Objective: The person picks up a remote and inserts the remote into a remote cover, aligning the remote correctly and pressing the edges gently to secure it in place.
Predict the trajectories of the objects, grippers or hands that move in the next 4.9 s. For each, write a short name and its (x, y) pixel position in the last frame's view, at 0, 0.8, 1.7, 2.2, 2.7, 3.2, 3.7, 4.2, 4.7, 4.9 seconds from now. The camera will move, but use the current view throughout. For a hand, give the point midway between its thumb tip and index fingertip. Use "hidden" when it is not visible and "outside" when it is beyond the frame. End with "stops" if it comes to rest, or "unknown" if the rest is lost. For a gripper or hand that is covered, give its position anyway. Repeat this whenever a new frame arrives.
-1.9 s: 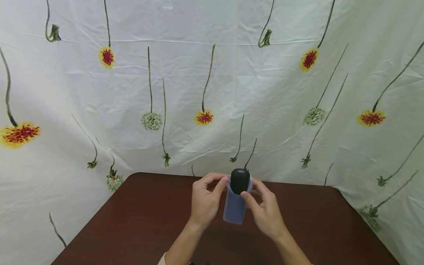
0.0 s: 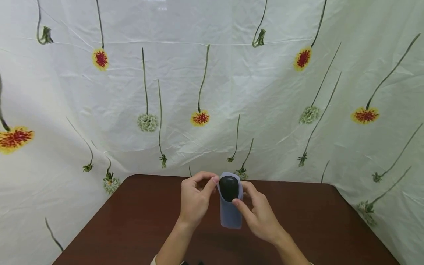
black remote control: (230, 197) (235, 190) (237, 191) (240, 193) (242, 192) (239, 191) (241, 189) (239, 191) (235, 199) (234, 200)
translucent blue remote cover: (231, 205) (233, 199) (234, 199) (236, 199) (240, 199) (238, 198) (238, 197) (240, 187) (236, 193) (235, 194)
left hand: (212, 178) (221, 181) (225, 183) (228, 186) (231, 187) (228, 185) (229, 184) (222, 184) (219, 196) (219, 195)
right hand: (223, 191) (230, 184) (237, 186) (239, 190) (246, 184) (241, 183) (235, 186) (233, 190) (231, 198) (230, 198)

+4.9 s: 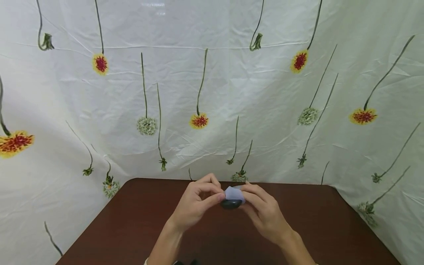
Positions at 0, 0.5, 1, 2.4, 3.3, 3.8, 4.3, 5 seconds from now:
black remote control: (233, 202) (234, 193) (237, 191) (242, 194) (241, 189) (242, 190) (238, 194) (237, 198)
translucent blue remote cover: (234, 195) (237, 189) (236, 193) (239, 197) (240, 192) stops
left hand: (217, 197) (214, 187) (221, 183) (230, 191) (230, 187) (231, 188) (220, 187) (220, 194)
right hand: (229, 199) (228, 193) (230, 188) (244, 192) (243, 184) (234, 187) (228, 196) (233, 196)

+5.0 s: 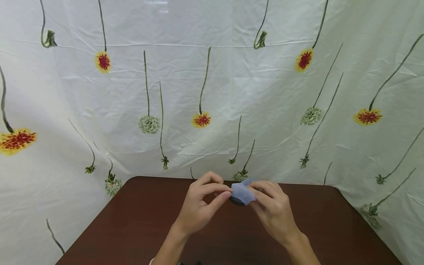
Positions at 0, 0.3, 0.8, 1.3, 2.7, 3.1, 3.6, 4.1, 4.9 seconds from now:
black remote control: (240, 198) (241, 199) (236, 199) (236, 194) (243, 194) (244, 194) (246, 192) (245, 193) (243, 192)
left hand: (222, 194) (222, 201) (219, 194) (218, 186) (232, 195) (233, 197) (235, 195) (235, 194) (227, 185)
right hand: (236, 196) (236, 196) (232, 198) (227, 198) (245, 190) (246, 189) (251, 188) (250, 187) (234, 191)

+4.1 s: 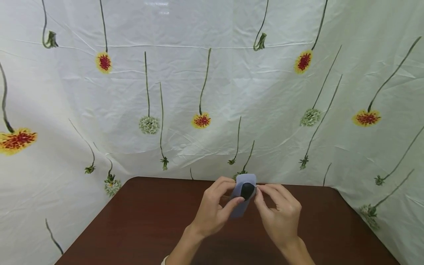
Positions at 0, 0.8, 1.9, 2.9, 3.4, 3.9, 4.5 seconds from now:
black remote control: (245, 194) (243, 192) (238, 200) (235, 194) (235, 194) (235, 185) (239, 187)
translucent blue remote cover: (242, 195) (242, 193) (237, 200) (235, 194) (235, 194) (235, 185) (239, 187)
left hand: (235, 194) (227, 185) (227, 189) (222, 189) (223, 190) (223, 185) (227, 188)
right hand: (249, 187) (234, 192) (228, 197) (233, 198) (232, 199) (237, 183) (233, 186)

